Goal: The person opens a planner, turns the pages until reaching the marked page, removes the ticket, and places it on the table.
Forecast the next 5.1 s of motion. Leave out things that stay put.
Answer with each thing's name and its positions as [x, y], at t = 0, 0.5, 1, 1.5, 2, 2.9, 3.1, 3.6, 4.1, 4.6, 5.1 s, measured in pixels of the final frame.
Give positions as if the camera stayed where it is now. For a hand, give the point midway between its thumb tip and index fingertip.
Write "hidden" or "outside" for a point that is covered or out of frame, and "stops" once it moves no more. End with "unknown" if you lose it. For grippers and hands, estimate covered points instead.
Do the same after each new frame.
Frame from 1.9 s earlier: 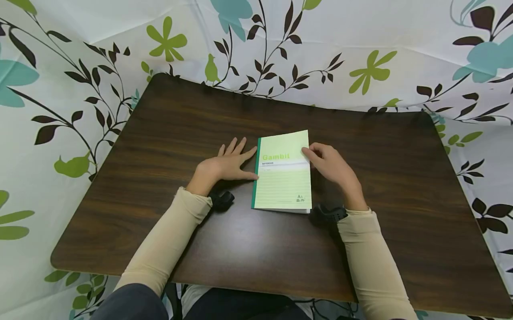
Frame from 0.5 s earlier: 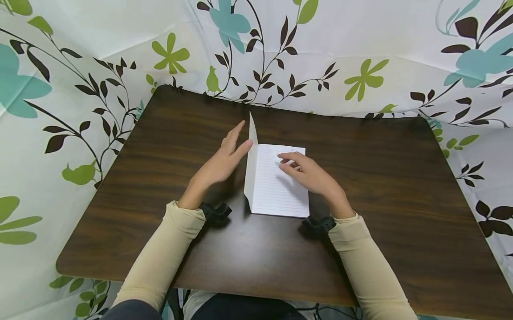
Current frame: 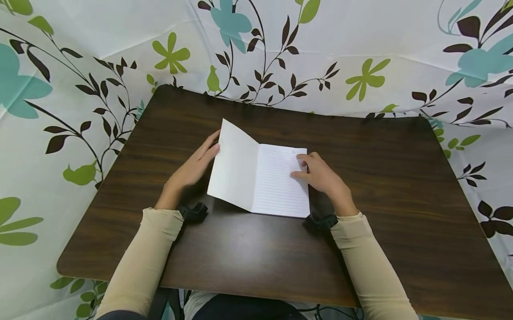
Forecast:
left hand: [216, 135] [207, 143] [208, 150] [210, 153] unknown
right hand: [294, 166] [297, 163] [298, 161] [296, 161] [299, 162] [298, 162] [298, 161] [296, 162] [302, 154] [295, 149] [279, 142]

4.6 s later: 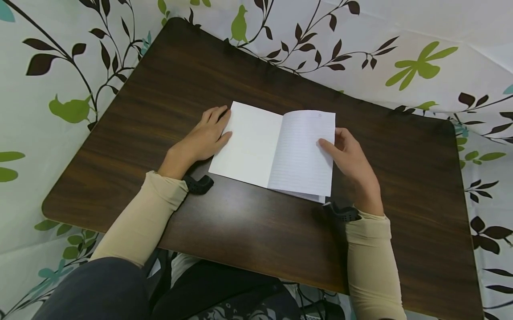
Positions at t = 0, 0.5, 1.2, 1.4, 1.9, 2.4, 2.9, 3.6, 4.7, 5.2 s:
right hand: [325, 134] [315, 124] [299, 130] [297, 131] [288, 131] [270, 140] [255, 152] [267, 152] [321, 148] [317, 149]

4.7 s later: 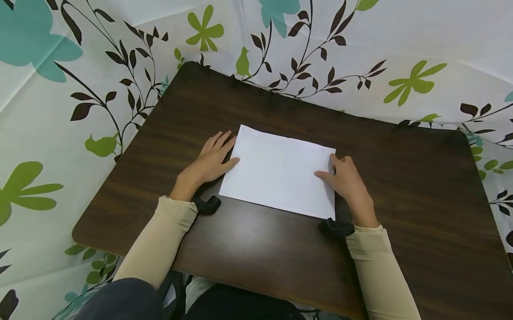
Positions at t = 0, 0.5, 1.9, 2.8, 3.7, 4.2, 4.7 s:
right hand: [325, 163] [321, 165] [317, 153] [281, 172] unknown

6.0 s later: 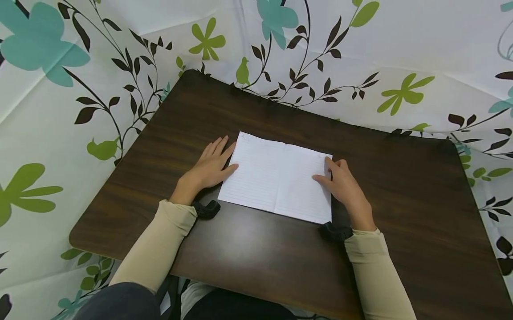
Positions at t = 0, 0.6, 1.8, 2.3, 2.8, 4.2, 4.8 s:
right hand: [321, 167] [319, 169] [317, 156] [302, 166] [279, 173] [246, 195] [244, 194]

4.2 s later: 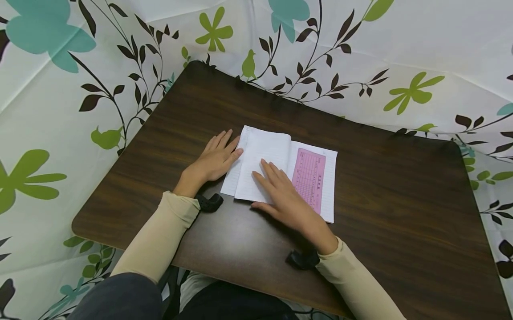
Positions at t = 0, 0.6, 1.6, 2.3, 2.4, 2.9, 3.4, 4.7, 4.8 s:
pink paper ticket: [309, 180] [309, 180] [309, 181] [309, 182] [309, 182] [317, 182] [332, 180] [369, 193] [369, 193]
right hand: [250, 190] [249, 189] [311, 166] [321, 167] [321, 168] [327, 165] [338, 169] [369, 165] [354, 166]

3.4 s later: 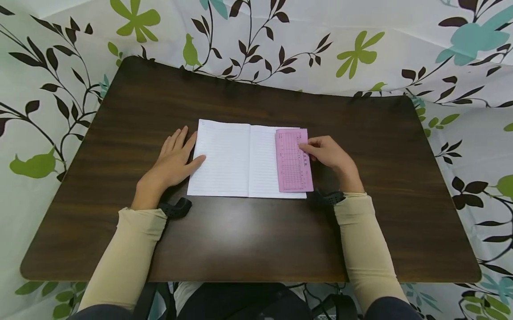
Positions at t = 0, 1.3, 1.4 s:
pink paper ticket: [294, 160] [331, 166] [331, 166]
right hand: [299, 148] [328, 139] [314, 142]

